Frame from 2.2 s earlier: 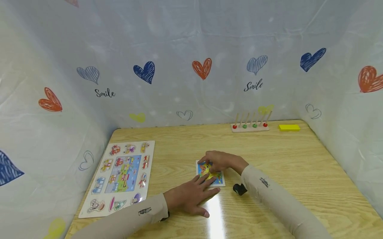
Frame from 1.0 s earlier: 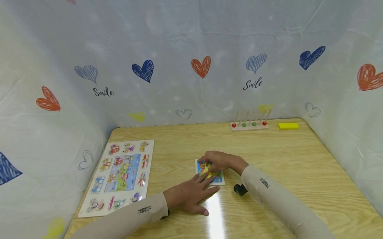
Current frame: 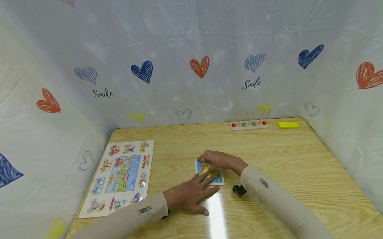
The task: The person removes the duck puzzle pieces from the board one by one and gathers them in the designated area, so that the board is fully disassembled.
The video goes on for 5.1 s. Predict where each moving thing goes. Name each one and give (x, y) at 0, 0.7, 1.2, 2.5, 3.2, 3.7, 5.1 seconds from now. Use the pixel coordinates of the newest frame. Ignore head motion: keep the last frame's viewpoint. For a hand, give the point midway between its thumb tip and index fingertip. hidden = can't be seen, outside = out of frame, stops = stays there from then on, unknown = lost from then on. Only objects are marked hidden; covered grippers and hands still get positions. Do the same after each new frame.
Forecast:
blue puzzle piece with orange duck beak: (202, 165) (202, 165) (202, 165) (201, 164) (203, 162) (205, 161) (225, 154)
right hand: (200, 167) (200, 168) (199, 168) (198, 164) (200, 166) (202, 162) (223, 153)

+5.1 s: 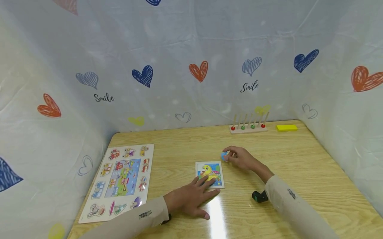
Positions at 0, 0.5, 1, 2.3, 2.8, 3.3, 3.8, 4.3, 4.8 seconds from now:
right hand: (223, 156) (226, 155) (228, 156) (228, 155) (225, 156) (215, 162) (209, 167) (205, 170) (204, 171)

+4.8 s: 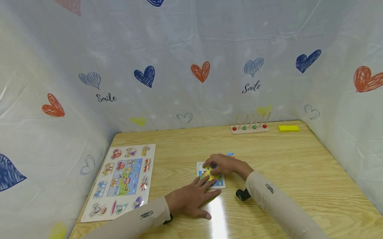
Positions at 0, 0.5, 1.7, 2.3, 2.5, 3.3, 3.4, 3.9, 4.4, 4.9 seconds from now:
puzzle piece with yellow duck head: (209, 169) (209, 168) (208, 166) (209, 162) (212, 160) (219, 161) (220, 160) (225, 161) (233, 161) (239, 162)
right hand: (205, 171) (206, 171) (206, 167) (206, 162) (209, 160) (217, 160) (218, 160) (223, 160) (231, 161) (237, 161)

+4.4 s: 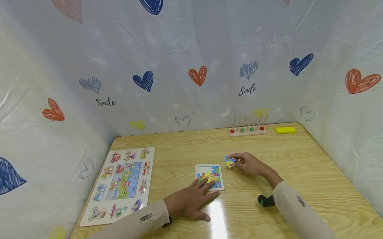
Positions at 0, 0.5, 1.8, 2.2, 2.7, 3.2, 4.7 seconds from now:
puzzle piece with yellow duck head: (230, 163) (237, 163) (239, 157) stops
right hand: (229, 162) (235, 163) (238, 158) (238, 158) (236, 156) (225, 161) (213, 174)

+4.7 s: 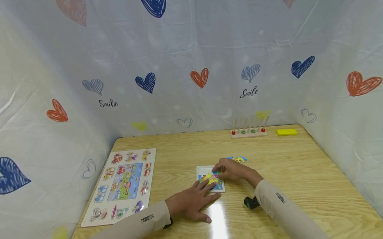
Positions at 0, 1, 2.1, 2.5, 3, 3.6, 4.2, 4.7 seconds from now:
blue corner puzzle piece: (217, 172) (217, 171) (218, 169) (220, 168) (226, 167) (236, 166) (244, 165) (251, 161)
right hand: (214, 175) (213, 172) (216, 170) (219, 167) (224, 165) (233, 164) (243, 163) (250, 159)

